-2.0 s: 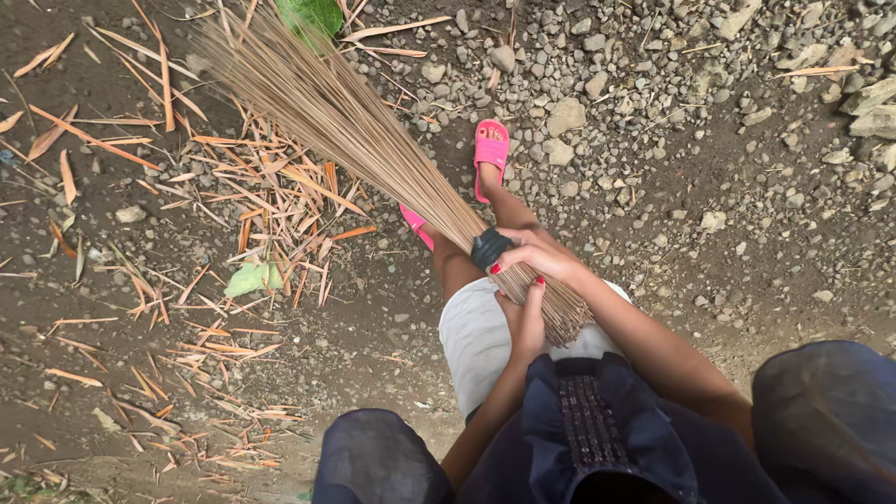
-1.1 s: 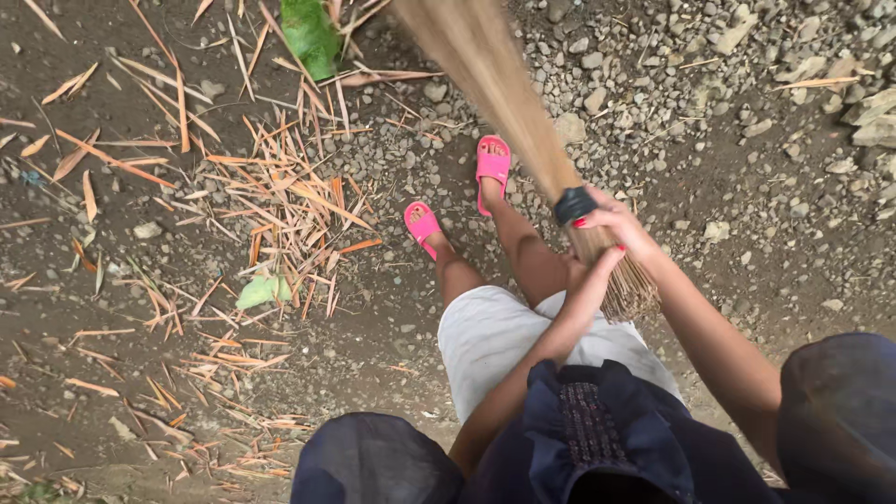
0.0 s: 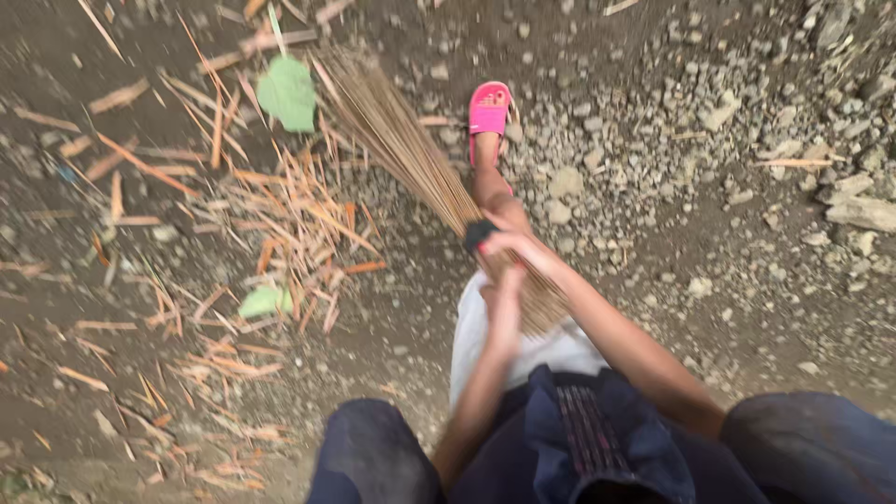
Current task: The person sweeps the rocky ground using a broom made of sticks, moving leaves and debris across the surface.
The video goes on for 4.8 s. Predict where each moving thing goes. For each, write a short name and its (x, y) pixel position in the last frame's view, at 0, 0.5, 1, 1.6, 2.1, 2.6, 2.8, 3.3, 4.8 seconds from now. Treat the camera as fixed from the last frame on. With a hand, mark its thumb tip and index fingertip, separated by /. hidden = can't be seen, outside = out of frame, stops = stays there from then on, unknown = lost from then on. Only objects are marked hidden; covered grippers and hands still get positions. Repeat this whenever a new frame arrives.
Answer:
stick broom: (434, 182) (572, 34) outside outside outside outside outside outside outside
left hand: (518, 269)/(512, 272) (566, 137)/(566, 142) (593, 115)/(555, 117) (586, 23)/(561, 33) outside outside outside outside outside
right hand: (490, 247)/(481, 213) (546, 112)/(538, 120) (572, 61)/(565, 50) outside outside outside outside outside outside

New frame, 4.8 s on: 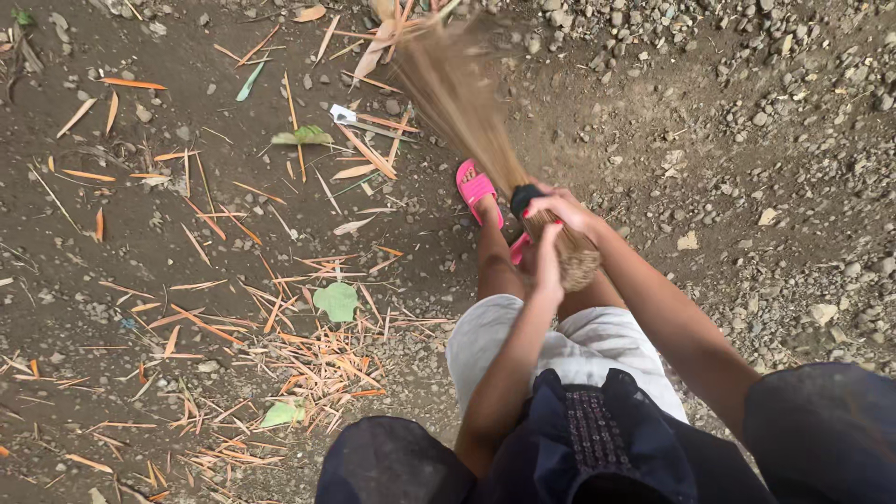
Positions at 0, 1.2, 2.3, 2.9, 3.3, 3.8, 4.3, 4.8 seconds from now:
stick broom: (490, 147) outside outside outside outside outside outside outside
left hand: (557, 221)/(552, 217) (699, 21)/(705, 37) (771, 38)/(750, 54) outside outside outside outside outside
right hand: (531, 210)/(521, 190) (673, 25)/(662, 30) (740, 12)/(707, 7) outside outside outside outside outside

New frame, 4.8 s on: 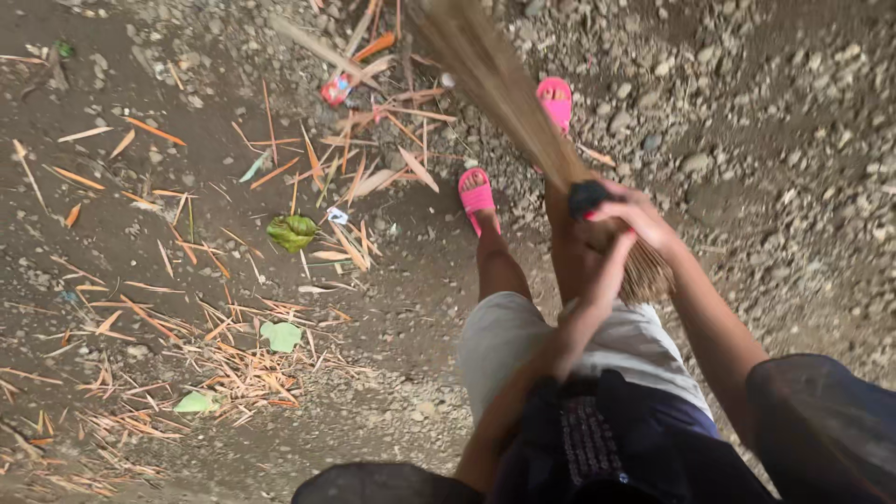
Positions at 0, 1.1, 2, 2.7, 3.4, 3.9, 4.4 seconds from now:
stick broom: (539, 137) outside (401, 173) (407, 209) (366, 243) (379, 259) (313, 185)
red and blue wrapper: (336, 88) (334, 64) stops
left hand: (631, 223)/(607, 206) (638, 86)/(648, 86) (463, 206)/(468, 201) (472, 218)/(467, 209) (445, 242)/(452, 225) (445, 242)/(458, 221) (387, 218)/(403, 180)
right hand: (598, 215)/(588, 178) (622, 73)/(612, 79) (442, 205)/(445, 210) (468, 207)/(473, 210) (408, 243)/(419, 234) (428, 253)/(441, 241) (354, 221)/(358, 183)

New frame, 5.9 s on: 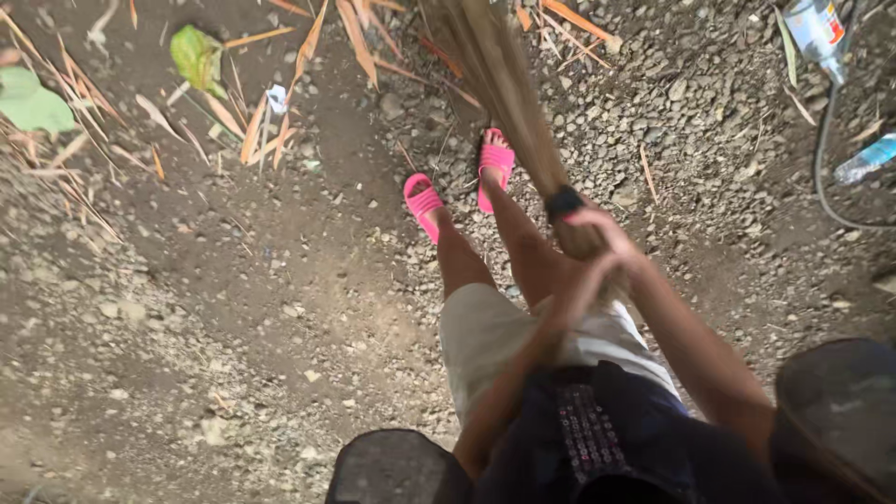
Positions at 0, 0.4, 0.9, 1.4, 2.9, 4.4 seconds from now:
stick broom: (529, 137) (571, 139) (628, 129) (550, 42) outside (478, 49)
left hand: (600, 258)/(568, 243) (571, 214)/(540, 204) (618, 237)/(602, 215) (572, 139)/(541, 86) (669, 85)/(661, 98) (605, 30)/(594, 39)
right hand: (571, 219)/(556, 197) (558, 186)/(550, 178) (607, 200)/(592, 187) (532, 122)/(522, 129) outside (553, 68)/(547, 68)

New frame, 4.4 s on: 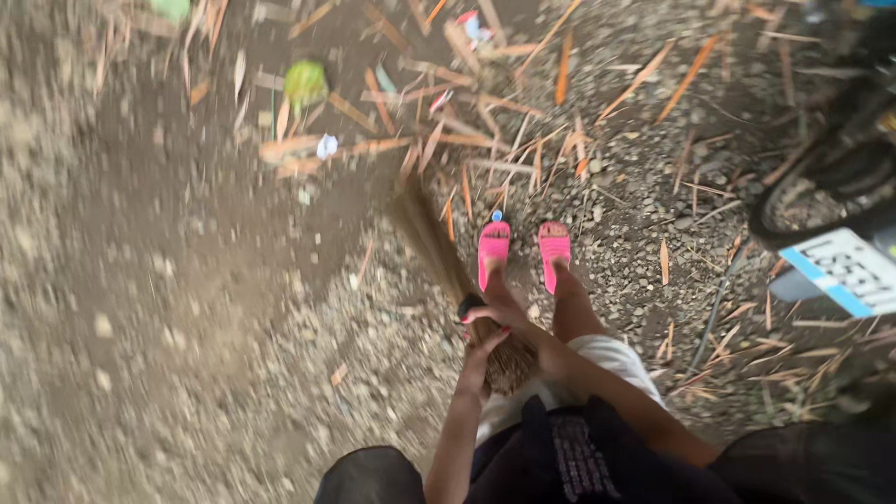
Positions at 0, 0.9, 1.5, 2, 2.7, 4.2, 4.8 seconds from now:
stick broom: (448, 273) (512, 260) (518, 248) (563, 192) (437, 206) (363, 154) (273, 155)
left hand: (500, 332)/(498, 326) (579, 300)/(574, 289) (610, 289)/(549, 284) (589, 288)/(562, 260) (472, 269)/(465, 252) (360, 239)/(369, 221) (312, 190)/(331, 191)
right hand: (475, 316)/(474, 311) (553, 290)/(551, 294) (574, 274)/(568, 280) (573, 259)/(570, 263) (463, 253)/(464, 257) (389, 212)/(399, 210) (293, 182)/(297, 184)

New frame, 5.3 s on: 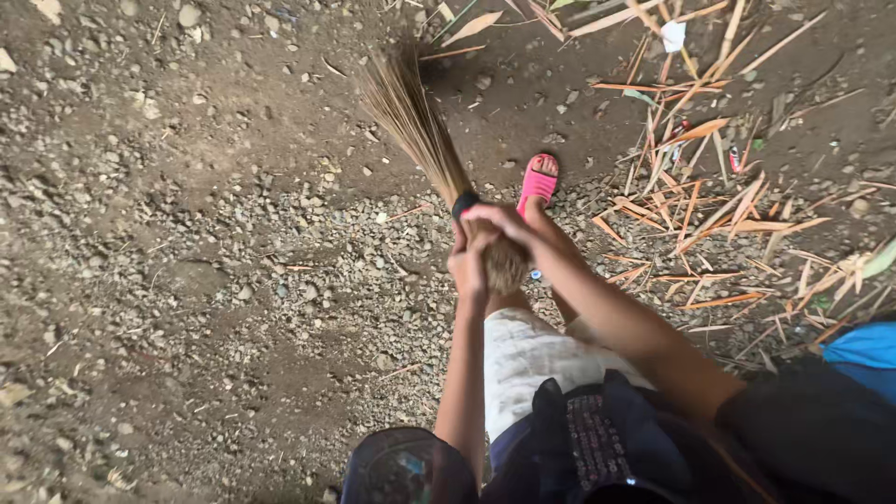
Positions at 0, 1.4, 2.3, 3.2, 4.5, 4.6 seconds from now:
stick broom: (441, 161) (493, 23) outside outside outside outside
left hand: (496, 239)/(478, 224) (557, 96)/(549, 102) (479, 18)/(459, 16) outside outside outside
right hand: (481, 214)/(482, 220) (544, 67)/(526, 80) (469, 11)/(456, 27) outside outside outside

